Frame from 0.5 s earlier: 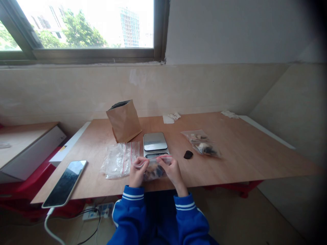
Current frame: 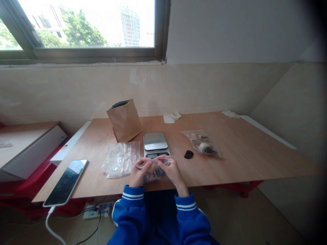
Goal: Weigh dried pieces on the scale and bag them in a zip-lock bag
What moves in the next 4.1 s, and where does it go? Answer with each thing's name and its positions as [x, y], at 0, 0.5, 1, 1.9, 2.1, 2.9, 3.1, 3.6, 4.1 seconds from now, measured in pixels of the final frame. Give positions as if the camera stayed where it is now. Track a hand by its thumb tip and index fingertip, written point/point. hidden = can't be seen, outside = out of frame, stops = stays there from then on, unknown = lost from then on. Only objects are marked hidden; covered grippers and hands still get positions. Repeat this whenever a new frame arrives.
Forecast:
clear zip-lock bag of dried pieces: [154, 171] [154, 172] [153, 171] [154, 169] [159, 168] [209, 154] [209, 151] [204, 144] [204, 144]
brown kraft paper pouch: [125, 121] [125, 121] [125, 121] [125, 121] [125, 121] [125, 121] [125, 121] [131, 127] [136, 140]
left hand: [153, 162]/[151, 162] [153, 162]/[152, 163] [151, 160]/[150, 162] [136, 155]/[145, 161] [142, 155]/[148, 161] [122, 144]/[104, 140] [126, 140]/[113, 133] [122, 142]/[121, 138] [123, 143]/[122, 139]
right hand: [156, 160]/[155, 161] [156, 161]/[155, 161] [154, 159]/[153, 160] [171, 153]/[161, 156] [175, 154]/[173, 149] [208, 153]/[212, 146] [201, 150]/[205, 143] [185, 156]/[184, 153] [155, 139]/[156, 138]

